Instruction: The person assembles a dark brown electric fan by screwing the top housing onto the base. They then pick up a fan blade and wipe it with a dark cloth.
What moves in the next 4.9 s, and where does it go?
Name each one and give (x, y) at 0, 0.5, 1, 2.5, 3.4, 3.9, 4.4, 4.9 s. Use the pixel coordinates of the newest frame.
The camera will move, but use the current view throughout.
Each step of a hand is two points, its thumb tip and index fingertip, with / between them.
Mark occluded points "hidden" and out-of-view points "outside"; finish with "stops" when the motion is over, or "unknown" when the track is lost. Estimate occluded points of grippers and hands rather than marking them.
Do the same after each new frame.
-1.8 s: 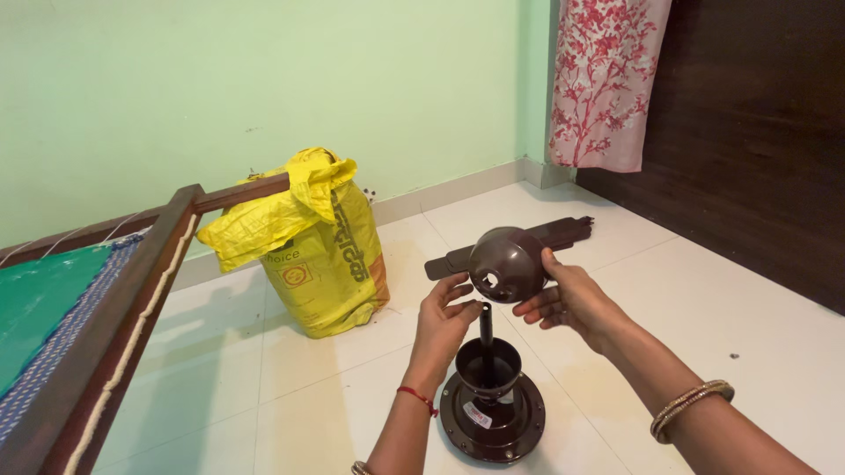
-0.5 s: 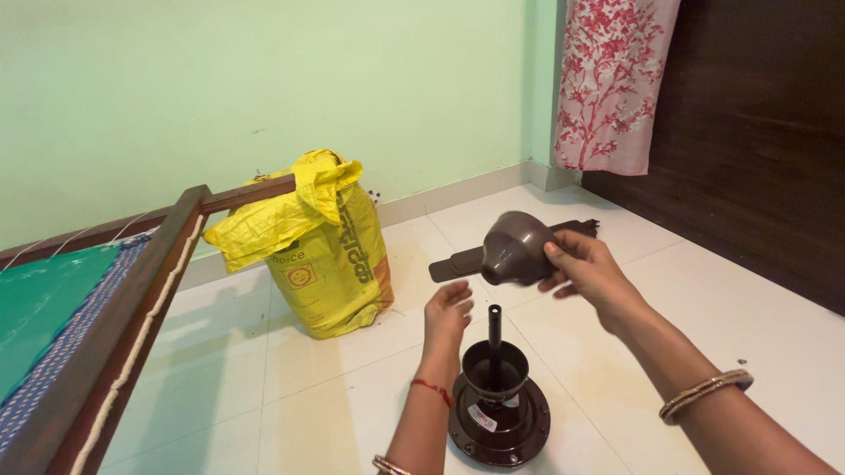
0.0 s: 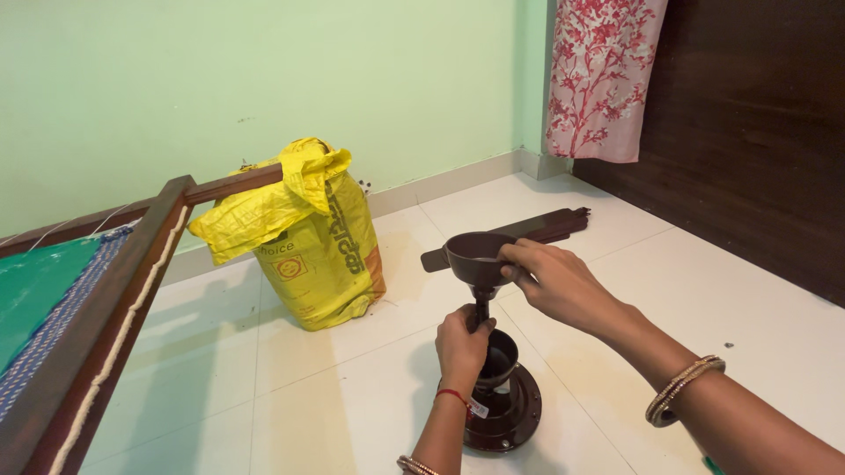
dark brown cup-shaped fan canopy: (481, 260) (474, 264) (472, 262) (470, 267) stops
right hand: (505, 270)/(503, 260) (499, 279)/(494, 264) (499, 280)/(487, 268) (512, 287)/(482, 258) (498, 280)/(501, 276) (476, 298)/(502, 239) (479, 297)/(503, 281) (470, 304)/(485, 265)

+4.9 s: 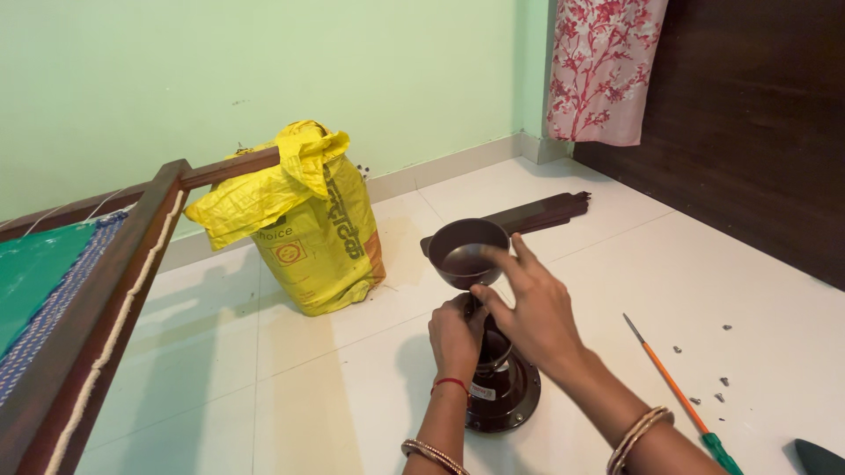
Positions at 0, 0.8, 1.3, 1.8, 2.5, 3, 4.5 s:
dark brown cup-shaped fan canopy: (469, 253) (472, 253) (463, 256) (471, 254) (470, 258) (493, 257) (475, 260)
left hand: (486, 306)/(479, 303) (489, 310)/(482, 308) (484, 310)/(478, 307) (487, 312)/(479, 308) (486, 311)/(478, 308) (495, 312)/(488, 305) (458, 233)/(440, 229)
right hand: (473, 289)/(487, 249) (478, 272)/(494, 236) (474, 287)/(466, 275) (496, 286)/(471, 255) (505, 272)/(486, 264) (491, 331)/(491, 316) (478, 322)/(481, 321)

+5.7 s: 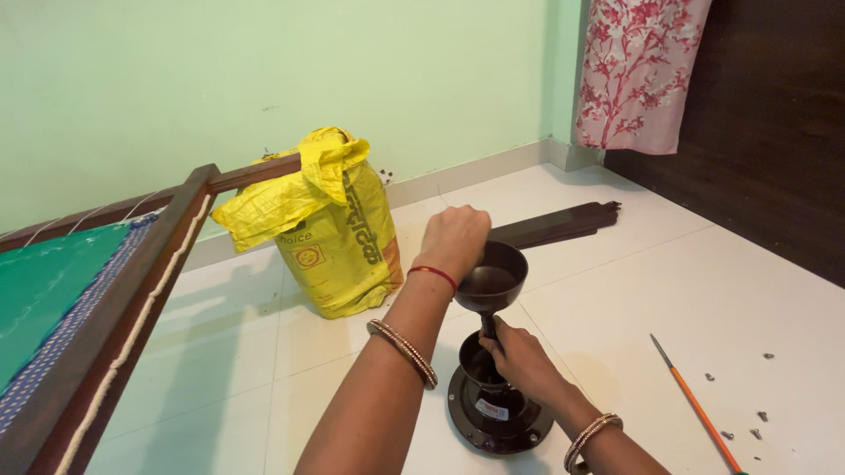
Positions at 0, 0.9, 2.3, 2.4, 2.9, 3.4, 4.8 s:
left hand: (471, 241)/(473, 235) (486, 336)/(481, 314) (506, 328)/(497, 322) (505, 328)/(495, 325) (506, 330)/(496, 327) (502, 326)/(493, 325) (506, 339)/(498, 330)
right hand: (484, 338)/(488, 334) (490, 339)/(491, 333) (529, 274)/(545, 268) (520, 281)/(532, 268) (522, 247)/(516, 246) (512, 278)/(527, 268) (533, 259)/(528, 250)

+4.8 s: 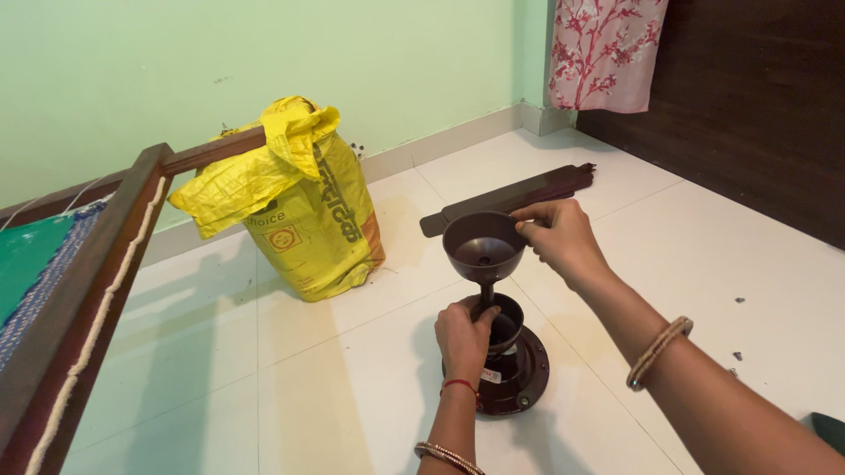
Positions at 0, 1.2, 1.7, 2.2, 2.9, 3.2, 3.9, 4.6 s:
right hand: (521, 227)/(515, 218) (526, 236)/(533, 233) (516, 260)/(524, 242) (520, 215)/(517, 205) (519, 244)/(511, 232) (497, 220)/(487, 218) (522, 260)/(522, 242) (495, 293)/(499, 269)

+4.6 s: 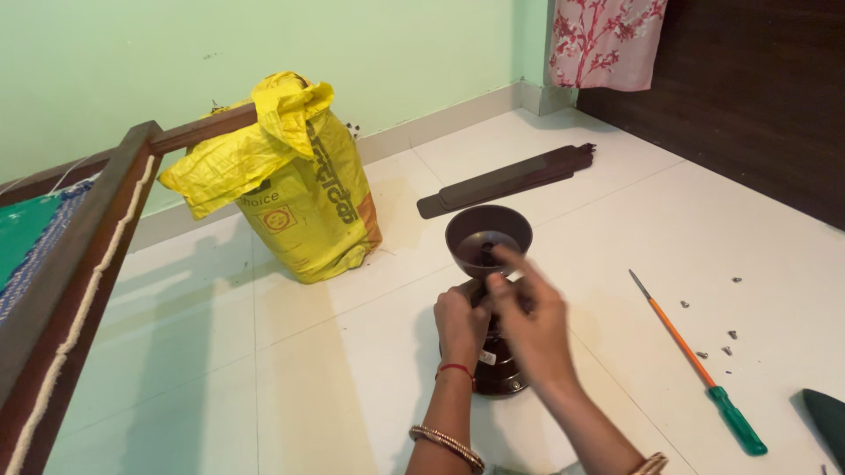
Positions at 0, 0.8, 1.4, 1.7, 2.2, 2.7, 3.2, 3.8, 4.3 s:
left hand: (492, 295)/(488, 287) (492, 297)/(485, 287) (491, 296)/(487, 287) (493, 297)/(488, 287) (490, 294)/(485, 284) (493, 297)/(486, 290) (484, 297)/(483, 290) (490, 299)/(484, 288) (456, 233)/(457, 224)
right hand: (495, 274)/(499, 250) (514, 220)/(519, 205) (495, 261)/(500, 270) (523, 239)/(526, 236) (491, 273)/(493, 259) (512, 239)/(517, 249) (495, 280)/(491, 258) (522, 245)/(524, 239) (511, 246)/(514, 228)

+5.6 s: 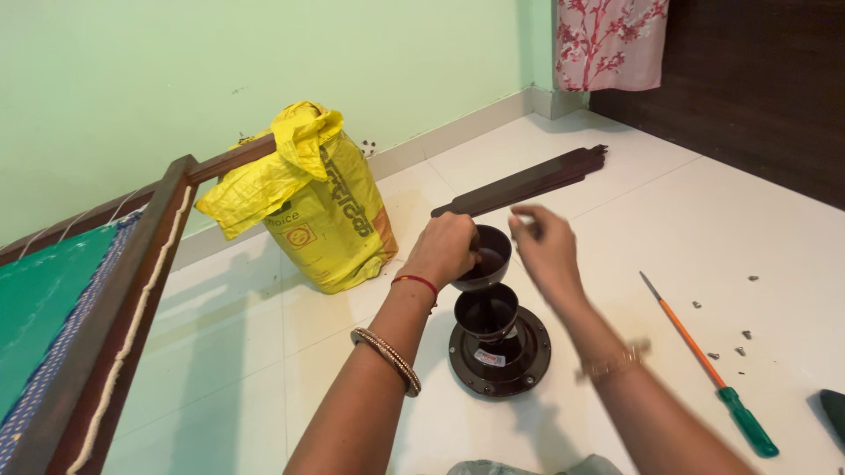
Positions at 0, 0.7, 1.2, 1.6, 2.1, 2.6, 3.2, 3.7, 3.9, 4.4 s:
right hand: (511, 221)/(513, 212) (506, 237)/(501, 236) (498, 287)/(500, 272) (494, 272)/(491, 272) (514, 235)/(499, 225) (499, 264)/(503, 238) (514, 257)/(516, 242) (490, 281)/(495, 285) (511, 259)/(509, 259) (477, 301)/(476, 277)

